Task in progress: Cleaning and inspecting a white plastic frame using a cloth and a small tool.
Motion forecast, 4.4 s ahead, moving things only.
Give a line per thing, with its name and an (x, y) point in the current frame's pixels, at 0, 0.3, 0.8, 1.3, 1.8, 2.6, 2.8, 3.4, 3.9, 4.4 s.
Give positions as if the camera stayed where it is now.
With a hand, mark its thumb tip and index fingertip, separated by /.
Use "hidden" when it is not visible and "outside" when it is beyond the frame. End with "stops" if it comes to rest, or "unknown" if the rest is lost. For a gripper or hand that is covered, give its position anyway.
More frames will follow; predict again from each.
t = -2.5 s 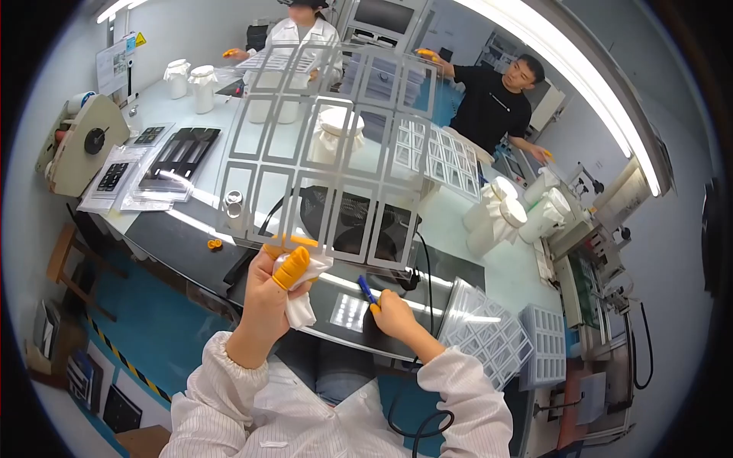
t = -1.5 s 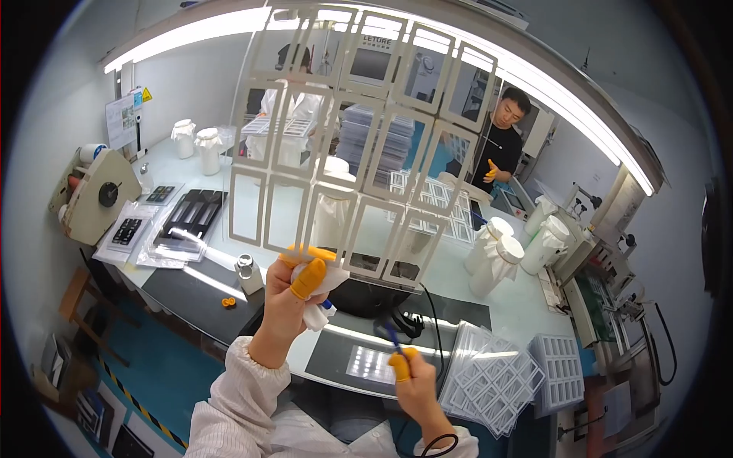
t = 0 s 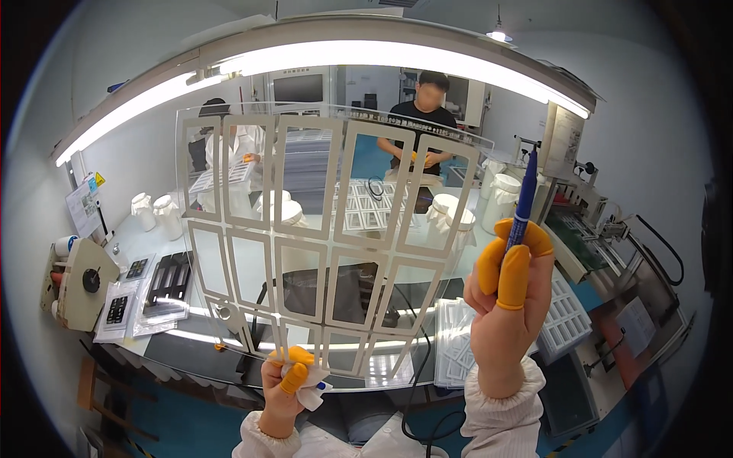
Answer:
clear sheet with white frames: (321, 243) (322, 233) (324, 234) (328, 233) (292, 231) (298, 227) (314, 221) (372, 219) (374, 211) (368, 213)
white wiping cloth: (309, 386) (312, 384) (314, 386) (317, 387) (306, 375) (305, 374) (312, 371) (340, 373) stops
blue marker pen: (523, 206) (550, 218) (541, 229) (541, 198) (439, 224) (450, 221) (465, 214) (493, 266) (468, 248) (458, 243)
blue pen cap: (322, 386) (326, 382) (328, 383) (331, 383) (311, 373) (310, 372) (318, 372) hidden hidden hidden
left hand: (293, 371)/(303, 357) (294, 366)/(301, 352) (297, 371)/(304, 355) (301, 372)/(307, 355) (292, 361)/(296, 350) (295, 358)/(300, 344) (304, 357)/(312, 343) (338, 360)/(347, 348) (344, 361)/(352, 348) (345, 364)/(350, 352)
right hand: (519, 253)/(511, 230) (515, 253)/(523, 225) (485, 258)/(503, 228) (488, 238)/(509, 212) (450, 255)/(467, 228) (455, 247)/(470, 221) (488, 262)/(498, 238) (494, 311)/(523, 279) (473, 293)/(498, 256) (467, 285)/(491, 251)

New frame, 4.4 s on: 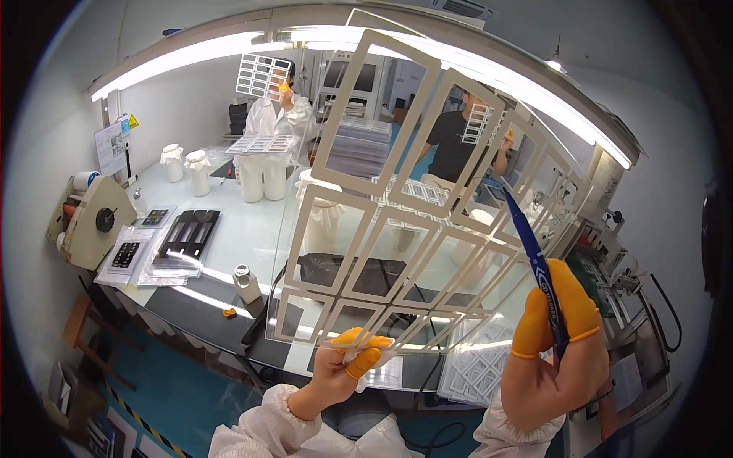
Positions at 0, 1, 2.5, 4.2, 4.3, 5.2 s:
clear sheet with white frames: (429, 212) (422, 224) (444, 246) (457, 267) (455, 266) (430, 242)
white wiping cloth: (362, 366) (369, 368) (418, 252) (357, 307) (355, 306) (379, 348)
blue marker pen: (536, 261) (583, 253) (619, 271) (616, 287) (615, 286) (571, 243)
left hand: (375, 357)/(381, 347) (376, 362)/(385, 349) (394, 240)/(409, 206) (356, 276)/(377, 262) (354, 276)/(374, 263) (387, 359)/(368, 355)
right hand: (535, 300)/(561, 274) (583, 254)/(564, 245) (591, 281)/(591, 261) (584, 291)/(585, 270) (585, 288)/(586, 269) (534, 235)/(534, 230)

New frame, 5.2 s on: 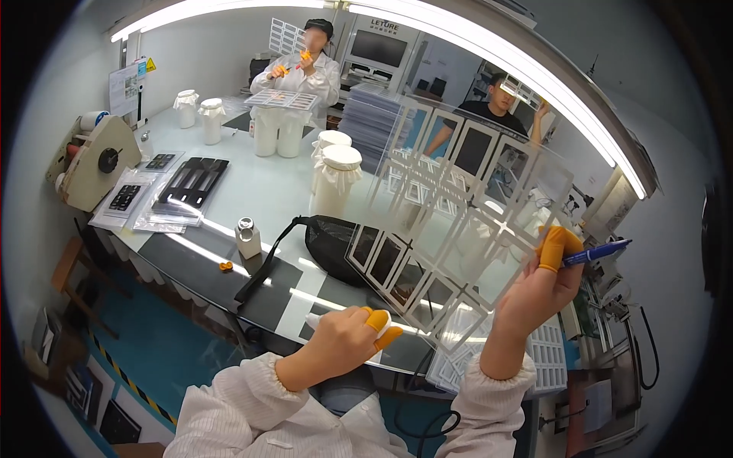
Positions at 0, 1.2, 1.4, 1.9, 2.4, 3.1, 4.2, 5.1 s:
clear sheet with white frames: (458, 223) (409, 188) (439, 193) (442, 200) (446, 221) (420, 222) (391, 225) (340, 133)
white wiping cloth: (381, 325) (353, 337) (364, 340) (361, 346) (378, 345) (381, 333) (351, 337) (292, 159)
blue marker pen: (593, 253) (591, 272) (610, 297) (607, 317) (584, 294) (528, 217) (455, 230) (507, 325)
left hand: (389, 337)/(370, 331) (350, 323)/(356, 315) (361, 325)/(368, 323) (359, 333)/(365, 331) (388, 328)/(379, 330) (388, 321)/(384, 316) (356, 330)/(349, 329) (328, 169)/(327, 168)
right hand: (561, 237)/(561, 232) (559, 241)/(555, 228) (574, 257)/(574, 244) (579, 276)/(581, 262) (551, 241)/(555, 236) (496, 226)/(497, 216) (471, 254)/(487, 246) (508, 342)/(509, 336)

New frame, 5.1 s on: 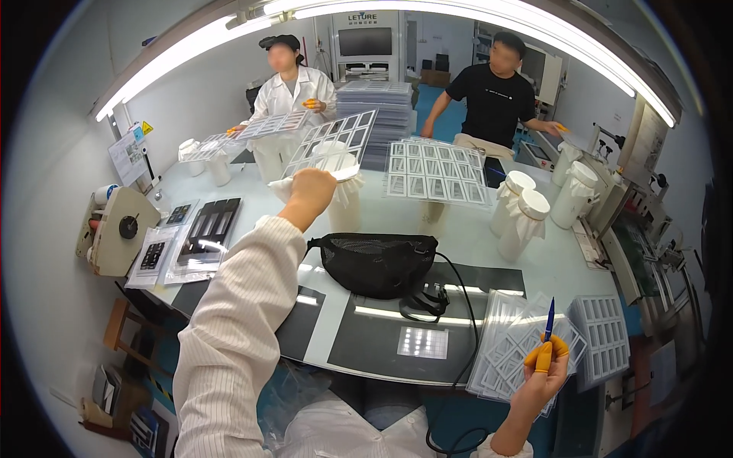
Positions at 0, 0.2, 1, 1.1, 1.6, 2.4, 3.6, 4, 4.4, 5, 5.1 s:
clear sheet with white frames: (332, 143) (329, 153) (330, 160) stops
clear sheet with white frames: (527, 353) (527, 353) (527, 353) (527, 353) (527, 353) (534, 349) (360, 296) (318, 318) (318, 352) (337, 370) (335, 370)
white wiping cloth: (283, 187) (304, 176) (342, 323) (344, 330) (366, 351) (311, 357) (263, 267) stops
blue marker pen: (550, 324) (550, 333) (421, 340) (410, 344) (404, 357) (386, 321) stops
blue pen cap: hidden hidden (368, 315) (371, 323) (388, 351) (363, 309) stops
clear protective film: hidden hidden hidden hidden hidden hidden hidden hidden (341, 329) (351, 344) (350, 344)
left hand: (323, 186)/(322, 186) (336, 180)/(335, 180) (318, 275)/(327, 294) (319, 281)/(326, 300) (355, 304)/(356, 326) (303, 326)/(308, 333) (261, 246)/(257, 241) (325, 250)/(322, 231) (372, 293)/(366, 278) (352, 310)/(351, 303) (352, 314)/(349, 309)
right hand: (550, 348)/(552, 339) (550, 354)/(550, 346) (432, 356)/(437, 342) (423, 361)/(429, 347) (408, 364)/(409, 356) (544, 361)/(566, 363) (471, 269)/(469, 247) (411, 321)/(409, 297) (389, 363)/(384, 340) (387, 372)/(383, 354) (385, 372)/(381, 354)

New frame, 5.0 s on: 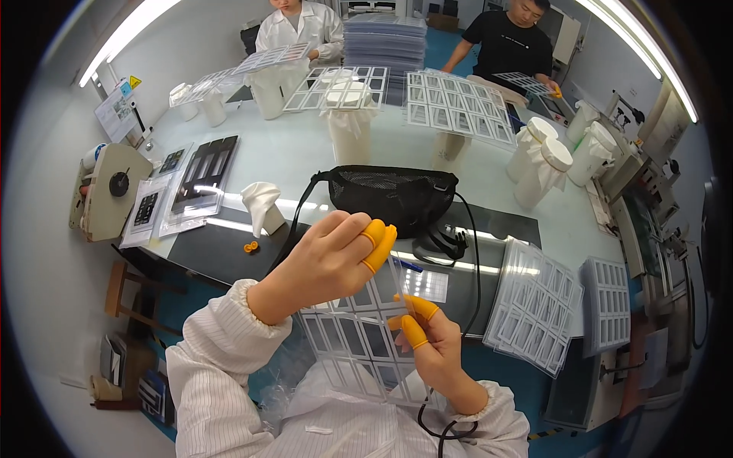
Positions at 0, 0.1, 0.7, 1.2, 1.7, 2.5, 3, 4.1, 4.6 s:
clear sheet with white frames: (361, 326) (359, 327) (345, 316) (343, 334) (432, 185) (463, 207) (423, 178) (442, 283) (445, 202)
clear protective film: (372, 292) (371, 293) (335, 329) (326, 381) (271, 372) hidden hidden hidden hidden
clear protective film: hidden hidden hidden hidden hidden hidden hidden (442, 275) (448, 217)
left hand: (373, 252)/(373, 243) (372, 257)/(371, 251) (357, 331)/(348, 326) (332, 405)/(324, 407) (253, 391)/(249, 391) (285, 272)/(320, 261) (375, 304)/(362, 286) (415, 184)/(400, 168) (441, 275)/(400, 278)
right hand: (410, 324)/(405, 302) (408, 324)/(404, 303) (395, 317)/(391, 303) (400, 299)/(396, 297) (542, 182)/(533, 179) (580, 200)/(569, 194) (467, 186)/(491, 160) (526, 302)/(545, 303) (603, 218)/(604, 206)

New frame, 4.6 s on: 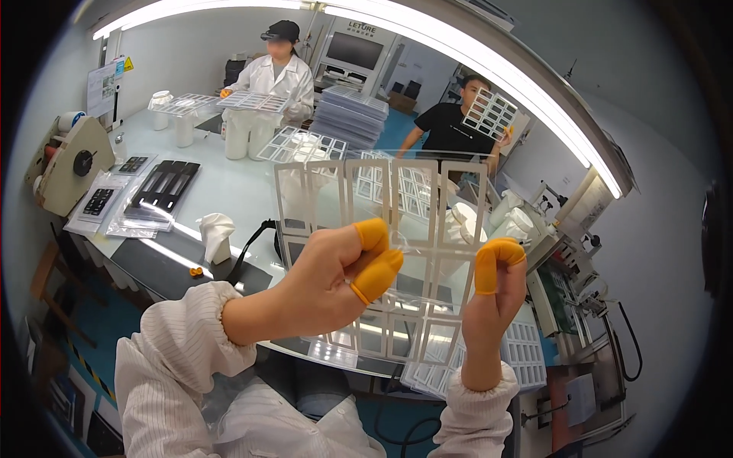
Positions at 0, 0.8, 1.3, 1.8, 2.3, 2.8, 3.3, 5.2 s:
clear sheet with white frames: (384, 252) (491, 131) (475, 120) (456, 135) (427, 139) (408, 147) (410, 160) (444, 119)
white wiping cloth: (215, 234) (215, 234) (215, 234) (215, 234) (215, 234) (227, 232) (236, 239) (404, 275)
left hand: (389, 278)/(363, 280) (196, 393)/(194, 404) (209, 398)/(204, 405) (222, 405)/(216, 405) (211, 278)/(215, 272) (234, 220)/(228, 216) (223, 205)/(228, 206) (418, 291)/(422, 271)
right hand: (488, 256)/(490, 250) (629, 160)/(628, 142) (622, 152)/(625, 132) (606, 160)/(605, 141) (567, 164)/(567, 143) (540, 165)/(536, 150) (538, 186)/(543, 163) (599, 151)/(598, 121)

